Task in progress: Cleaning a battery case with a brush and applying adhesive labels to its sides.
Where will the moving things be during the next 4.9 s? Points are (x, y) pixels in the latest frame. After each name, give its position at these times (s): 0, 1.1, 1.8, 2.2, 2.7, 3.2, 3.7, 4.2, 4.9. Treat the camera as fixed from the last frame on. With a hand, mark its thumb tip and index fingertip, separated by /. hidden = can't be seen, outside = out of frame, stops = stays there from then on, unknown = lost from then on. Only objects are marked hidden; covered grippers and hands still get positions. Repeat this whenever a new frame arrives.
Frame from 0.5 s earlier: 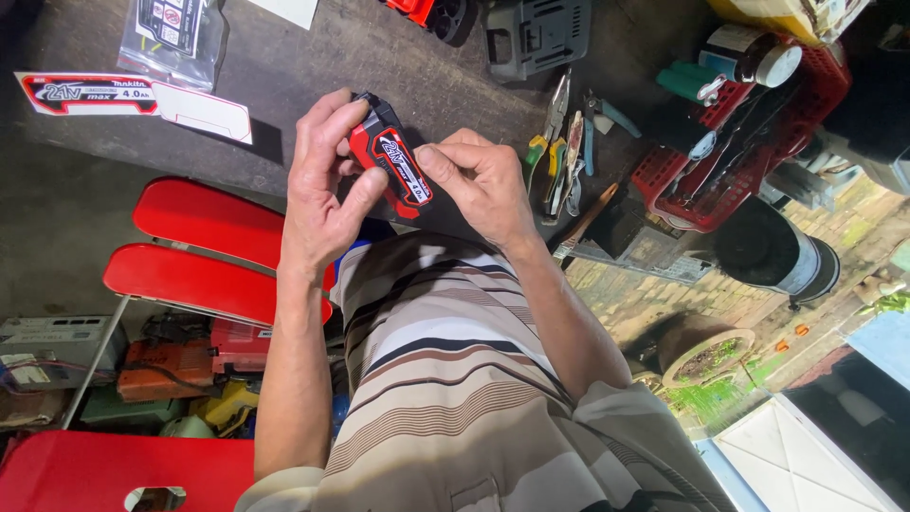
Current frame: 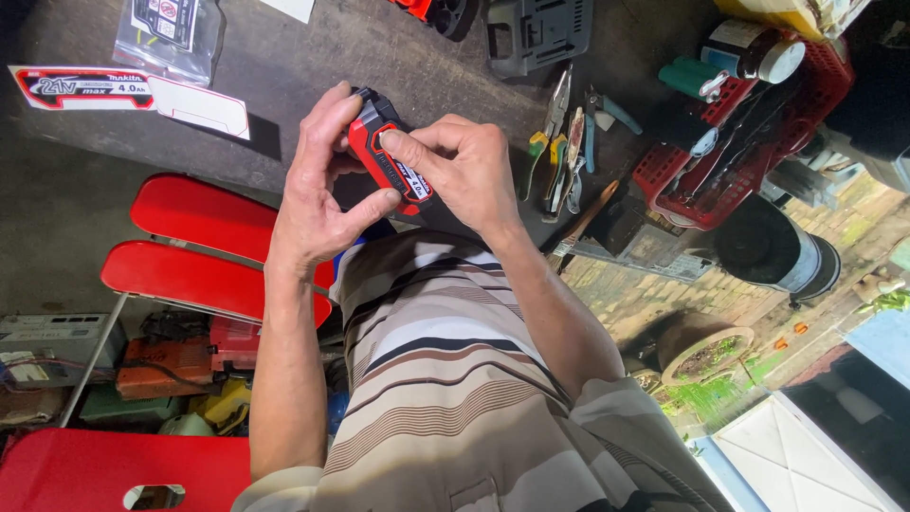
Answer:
red and black battery case: (387, 152) (382, 154) (388, 151) (388, 152) (381, 153) (393, 152) (414, 170) (390, 125) (391, 126)
white backing strip with red battery label: (131, 98) (131, 98) (131, 98) (131, 98) (131, 98) (131, 98) (131, 98) (131, 98) (145, 136)
left hand: (399, 194)/(359, 103) (393, 193)/(357, 107) (397, 192)/(359, 107) (398, 194)/(353, 99) (404, 193)/(356, 99) (400, 194)/(353, 100) (435, 216)/(392, 145) (356, 153)/(327, 84) (143, 129)/(53, 91)
right hand: (389, 140)/(392, 152) (369, 133)/(379, 137) (416, 197)/(411, 183) (406, 191)/(418, 178) (381, 131)/(397, 160) (422, 199)/(425, 200) (402, 194)/(389, 187) (400, 160)/(430, 106) (289, 210)/(283, 201)

